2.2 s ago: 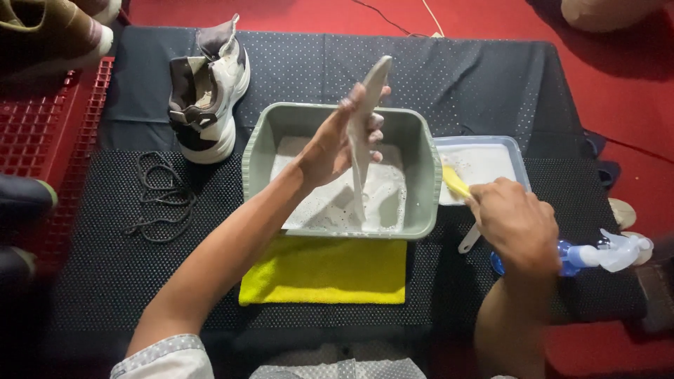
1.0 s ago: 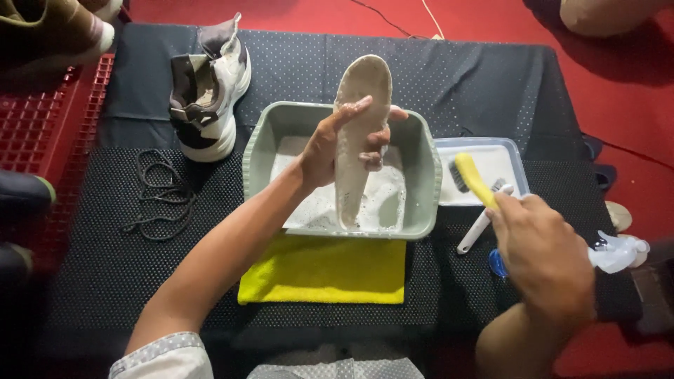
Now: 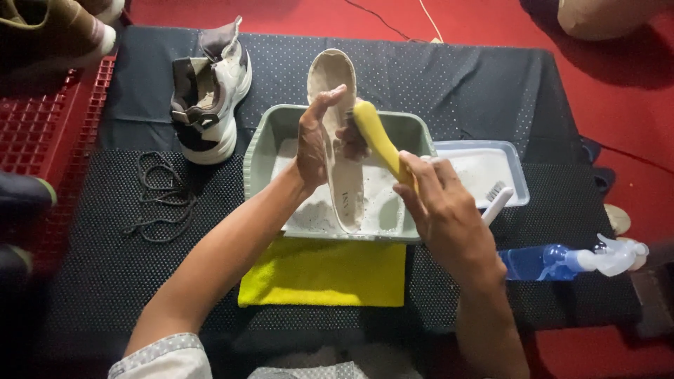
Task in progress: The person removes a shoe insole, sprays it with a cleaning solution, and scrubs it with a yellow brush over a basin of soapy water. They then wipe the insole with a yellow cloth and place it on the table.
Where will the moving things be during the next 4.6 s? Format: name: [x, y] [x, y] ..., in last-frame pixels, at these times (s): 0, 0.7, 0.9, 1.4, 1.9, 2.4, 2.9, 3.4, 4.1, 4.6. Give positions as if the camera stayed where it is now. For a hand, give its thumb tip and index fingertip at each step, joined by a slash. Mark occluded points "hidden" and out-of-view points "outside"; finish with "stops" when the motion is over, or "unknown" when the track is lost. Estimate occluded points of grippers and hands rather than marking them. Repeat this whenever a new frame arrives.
beige shoe insole: [339, 142] [373, 142] [369, 149] [368, 149] [361, 133] [357, 131] [356, 132] [348, 125] [365, 142] [364, 146]
yellow scrub brush: [390, 155] [463, 198] [483, 193] [402, 131] [439, 175] [469, 193] [416, 172] [485, 202] [500, 177] [408, 117]
left hand: [339, 91]/[347, 126] [344, 91]/[411, 137] [354, 89]/[410, 129] [345, 90]/[410, 109] [327, 76]/[394, 94] [322, 76]/[394, 95] [321, 78]/[391, 99] [305, 69]/[381, 89] [342, 77]/[398, 108] [345, 79]/[400, 90]
right hand: [398, 188]/[403, 154] [460, 204]/[472, 209] [482, 212]/[491, 212] [413, 154]/[416, 119] [456, 203]/[454, 174] [471, 201]/[478, 209] [433, 192]/[427, 169] [494, 225]/[502, 198] [507, 200]/[519, 176] [420, 142]/[425, 112]

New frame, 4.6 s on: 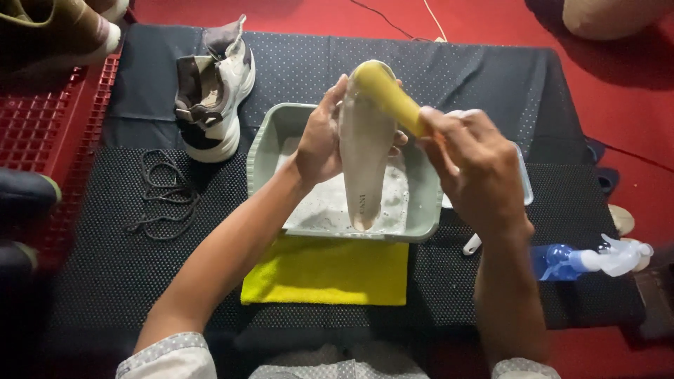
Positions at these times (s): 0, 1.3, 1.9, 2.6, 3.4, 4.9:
beige shoe insole: [366, 145] [367, 145] [373, 149] [367, 142] [368, 147] [369, 177]
yellow scrub brush: [411, 116] [488, 159] [449, 113] [489, 192] [427, 141] [446, 150]
left hand: [348, 77]/[403, 89] [349, 78]/[402, 84] [364, 85]/[415, 107] [374, 107]/[392, 97] [364, 90]/[389, 99] [366, 166]/[403, 164]
right hand: [423, 141]/[428, 111] [500, 183]/[510, 155] [460, 134]/[468, 111] [494, 207]/[503, 195] [438, 167]/[445, 142] [463, 172]/[452, 143]

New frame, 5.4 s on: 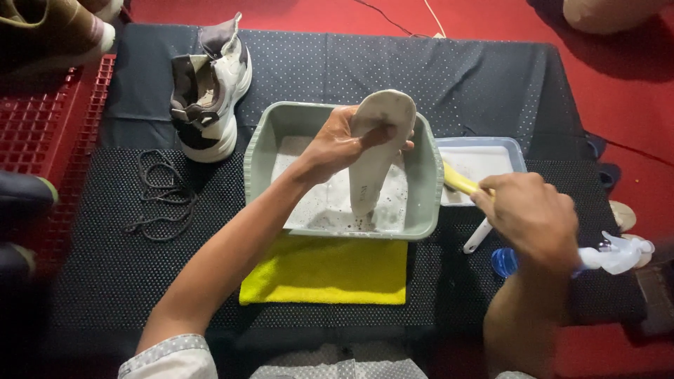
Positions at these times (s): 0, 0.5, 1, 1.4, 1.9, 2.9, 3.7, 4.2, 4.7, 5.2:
beige shoe insole: [375, 151] [375, 137] [367, 133] [364, 124] [366, 129] [363, 113] [382, 141] [373, 126] [375, 129] [384, 151]
yellow scrub brush: [472, 189] [486, 169] [429, 153] [500, 182] [481, 192] [500, 190] [450, 129] [452, 158] [475, 191] [441, 127]
left hand: [397, 134]/[406, 126] [387, 113]/[400, 110] [373, 98]/[387, 97] [371, 94]/[383, 95] [376, 118]/[378, 109] [372, 99]/[373, 83] [387, 123]/[397, 100] [369, 101]/[379, 89] [379, 110]/[381, 103] [397, 136]/[404, 98]
right hand: [471, 194]/[479, 189] [500, 197]/[507, 167] [437, 173]/[445, 150] [508, 202]/[522, 182] [482, 202]/[485, 197] [506, 209]/[519, 189] [466, 155]/[470, 127] [467, 180]/[470, 161] [473, 195]/[477, 188] [454, 149]/[460, 126]

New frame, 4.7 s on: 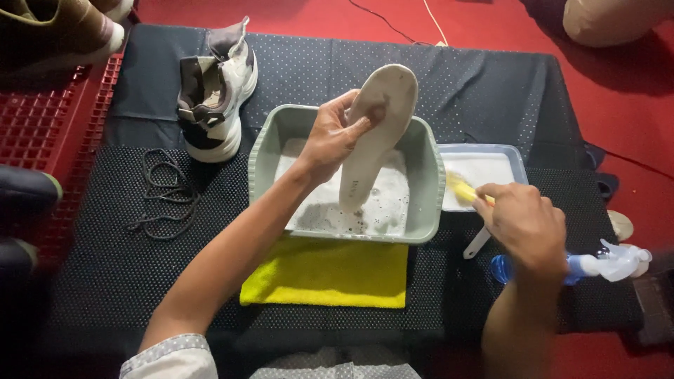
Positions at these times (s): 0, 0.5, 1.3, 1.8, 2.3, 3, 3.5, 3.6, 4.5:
beige shoe insole: [377, 134] [385, 156] [375, 133] [378, 132] [370, 122] [386, 157] [386, 172] [386, 169] [329, 131]
yellow scrub brush: [474, 197] [442, 133] [470, 195] [449, 174] [496, 189] [517, 181] [455, 156] [466, 160] [476, 205]
left hand: [381, 115]/[383, 108] [398, 141]/[405, 104] [380, 112]/[385, 102] [377, 105]/[385, 92] [366, 90]/[376, 76] [398, 149]/[410, 118] [396, 147]/[413, 145] [394, 143]/[408, 142] [293, 87]/[347, 79]
right hand: [473, 201]/[476, 194] [455, 155]/[460, 132] [469, 202]/[475, 196] [466, 193]/[469, 173] [506, 209]/[517, 192] [526, 198]/[534, 181] [468, 172]/[468, 152] [481, 174]/[482, 157] [476, 212]/[481, 205]

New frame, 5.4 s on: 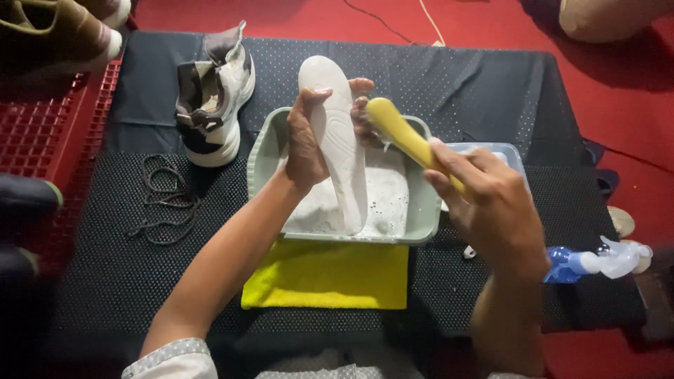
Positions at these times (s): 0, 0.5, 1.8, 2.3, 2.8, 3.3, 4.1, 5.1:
beige shoe insole: [337, 141] [341, 136] [330, 99] [322, 79] [320, 68] [310, 95] [261, 236] [294, 240]
yellow scrub brush: [420, 151] [471, 214] [459, 236] stops
green plastic basin: [345, 176] [345, 176] [349, 174] [350, 156] [349, 125] stops
yellow and grey cloth: [326, 275] [326, 275] [326, 275] [326, 275] [326, 275] [326, 275] [371, 278] [306, 235]
left hand: [325, 92]/[369, 85] [341, 98]/[374, 87] [320, 69]/[322, 73] [313, 53]/[313, 56] [298, 56]/[267, 34] [271, 99]/[247, 85] [198, 219]/[189, 200] [249, 239]/[257, 226]
right hand: [429, 178]/[432, 140] [471, 233]/[482, 203] [370, 245]/[359, 222] [365, 213]/[363, 212] [361, 189]/[360, 165] [376, 250]/[395, 214] [351, 286]/[345, 273] [276, 260]/[277, 242]

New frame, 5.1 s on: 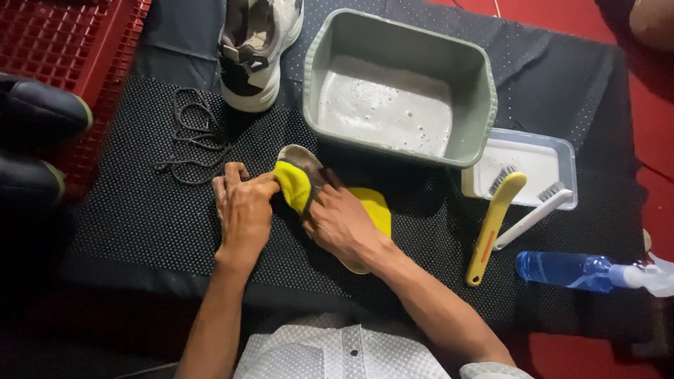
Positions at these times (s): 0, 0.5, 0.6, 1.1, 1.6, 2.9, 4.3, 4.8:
beige shoe insole: [316, 205] [320, 212] [320, 213] [316, 193] [327, 214] [297, 187] [323, 236] [324, 189]
yellow and grey cloth: [335, 202] [385, 299] [417, 276] [323, 230] [425, 234] [352, 227] [314, 190] [327, 231]
left hand: [269, 197]/[279, 185] [271, 183]/[285, 172] [280, 179]/[284, 153] [406, 232]/[390, 209] [376, 262]/[378, 231] [333, 221]/[350, 211] [378, 320]/[366, 268] [359, 286]/[359, 275]
right hand: [297, 223]/[300, 205] [399, 313]/[377, 276] [436, 285]/[420, 276] [333, 266]/[320, 213] [474, 215]/[462, 189] [376, 253]/[372, 224] [307, 205]/[293, 171] [335, 265]/[307, 224]

